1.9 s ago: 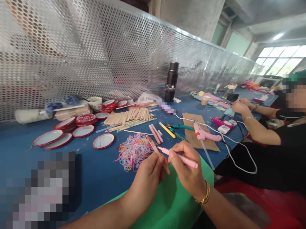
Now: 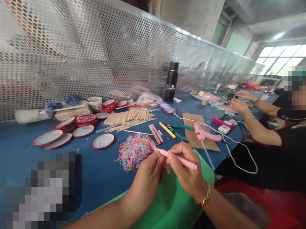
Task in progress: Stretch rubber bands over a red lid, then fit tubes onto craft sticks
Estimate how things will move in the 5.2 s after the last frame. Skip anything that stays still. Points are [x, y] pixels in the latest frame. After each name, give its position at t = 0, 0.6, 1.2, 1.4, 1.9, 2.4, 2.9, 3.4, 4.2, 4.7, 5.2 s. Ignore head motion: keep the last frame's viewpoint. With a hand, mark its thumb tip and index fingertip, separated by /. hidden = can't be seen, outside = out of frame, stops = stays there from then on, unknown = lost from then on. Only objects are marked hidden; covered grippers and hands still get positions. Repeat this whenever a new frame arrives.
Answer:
pink marker: [177, 158] [176, 159] [178, 157] [176, 159] [176, 158] [178, 157] [178, 158] [177, 159] [177, 159] [178, 159] [180, 152]
right hand: [170, 153]/[170, 161] [170, 154]/[170, 161] [171, 152]/[171, 160] [169, 154]/[169, 160] [170, 154]/[170, 160] [172, 152]/[171, 159] [172, 153]/[171, 160] [170, 154]/[171, 161] [171, 154]/[172, 162] [171, 154]/[172, 162] [171, 150]/[169, 148]

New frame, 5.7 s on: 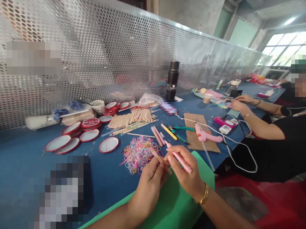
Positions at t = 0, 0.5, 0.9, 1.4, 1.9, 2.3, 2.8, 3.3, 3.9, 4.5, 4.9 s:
right hand: [170, 157]/[167, 153] [177, 155]/[170, 148] [175, 155]/[172, 155] [172, 150]/[174, 157] [172, 152]/[174, 161] [172, 151]/[174, 160] [173, 150]/[175, 159] [171, 152]/[173, 160] [172, 151]/[173, 159] [169, 153]/[171, 160] [169, 153]/[171, 161]

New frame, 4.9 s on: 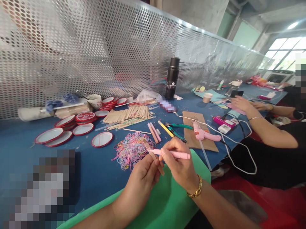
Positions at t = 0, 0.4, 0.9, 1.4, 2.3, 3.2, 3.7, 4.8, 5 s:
wooden craft stick: [153, 156] [153, 157] [153, 156] [153, 157] [149, 158] [150, 159] [151, 160] [147, 158] [145, 155]
pink marker: [170, 154] [170, 154] [172, 153] [169, 155] [170, 142] [157, 138] hidden [161, 142] [161, 142]
left hand: [165, 156]/[162, 170] [164, 156]/[162, 171] [165, 155]/[162, 170] [165, 155]/[163, 171] [161, 157]/[161, 168] [161, 160]/[162, 171] [161, 161]/[163, 171] [156, 158]/[159, 169] [155, 157]/[159, 159]
right hand: [163, 149]/[164, 157] [163, 149]/[164, 156] [165, 147]/[167, 155] [163, 149]/[164, 156] [171, 138]/[170, 138] [161, 134]/[162, 133] [156, 130]/[157, 132] [167, 130]/[167, 130] [166, 129]/[167, 129]

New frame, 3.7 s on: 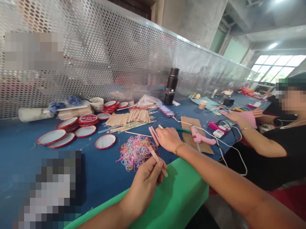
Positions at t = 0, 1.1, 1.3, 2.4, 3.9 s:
wooden craft stick: [157, 160] [154, 158] [152, 155] [153, 158] [156, 163]
yellow marker: [161, 128] [163, 132] [162, 130] [230, 132] [172, 151]
left hand: [168, 159]/[168, 170] [163, 157]/[164, 168] [162, 156]/[164, 159] [164, 159]/[160, 178] [165, 159]/[169, 175]
right hand: [158, 134]/[159, 135] [168, 134]/[168, 133] [167, 132]/[168, 133] [219, 124]/[206, 135] [156, 160]/[163, 154]

